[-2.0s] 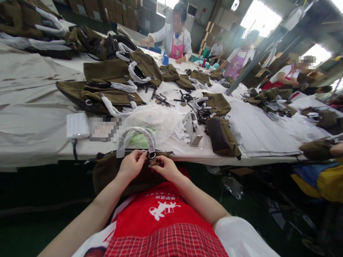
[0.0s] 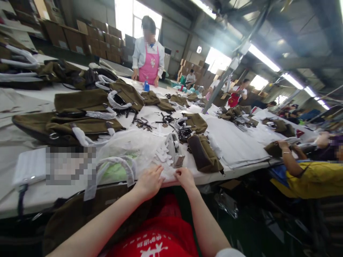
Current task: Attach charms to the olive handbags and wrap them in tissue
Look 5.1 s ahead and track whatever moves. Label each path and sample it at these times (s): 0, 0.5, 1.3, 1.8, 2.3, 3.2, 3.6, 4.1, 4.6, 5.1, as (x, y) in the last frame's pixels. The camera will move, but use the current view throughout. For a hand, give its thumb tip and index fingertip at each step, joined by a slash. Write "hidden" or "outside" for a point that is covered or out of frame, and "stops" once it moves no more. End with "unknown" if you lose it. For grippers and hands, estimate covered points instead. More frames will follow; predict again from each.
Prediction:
gold ship-wheel charm: hidden hidden (117, 209) (117, 209) (132, 208) (135, 205) (127, 208) (125, 211) stops
small strip of clear tape: hidden (180, 172) (165, 194) (137, 217) hidden hidden hidden (143, 197) (144, 197) (138, 200)
left hand: (163, 179)/(164, 169) (166, 178)/(164, 165) (155, 201)/(155, 204) (136, 218)/(134, 229) (132, 204)/(129, 202) (131, 193)/(132, 201) (132, 196)/(133, 202) (129, 196)/(132, 201) (129, 195)/(131, 201) (131, 195)/(132, 200)
right hand: (176, 175)/(175, 173) (182, 175)/(179, 174) (174, 188)/(173, 193) (141, 221)/(135, 223) (141, 194)/(138, 200) (139, 199)/(135, 204) (141, 198)/(136, 202) (145, 196)/(142, 200) (146, 196)/(143, 200) (142, 199)/(139, 203)

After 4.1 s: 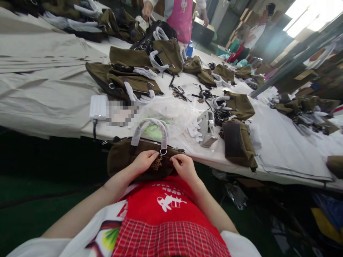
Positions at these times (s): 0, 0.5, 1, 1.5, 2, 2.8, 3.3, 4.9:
right hand: (172, 159)/(169, 161) (173, 159)/(171, 162) (169, 160)/(166, 162) (171, 160)/(169, 161) (170, 160)/(168, 162) (168, 158)/(166, 160) (164, 156)/(161, 157) (165, 154)/(162, 156)

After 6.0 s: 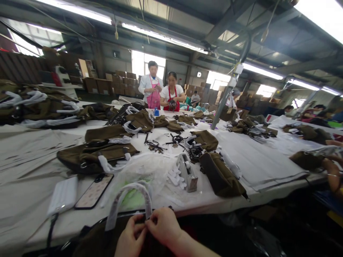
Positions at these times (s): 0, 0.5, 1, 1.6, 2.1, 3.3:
left hand: (147, 226)/(144, 218) (147, 223)/(146, 219) (148, 222)/(147, 223) (148, 216)/(147, 219) (149, 225)/(151, 231) (150, 226)/(148, 237)
right hand: (149, 222)/(148, 225) (151, 219)/(148, 222) (147, 218)/(147, 222) (158, 216)/(158, 217) (154, 228)/(150, 231) (150, 228)/(153, 236)

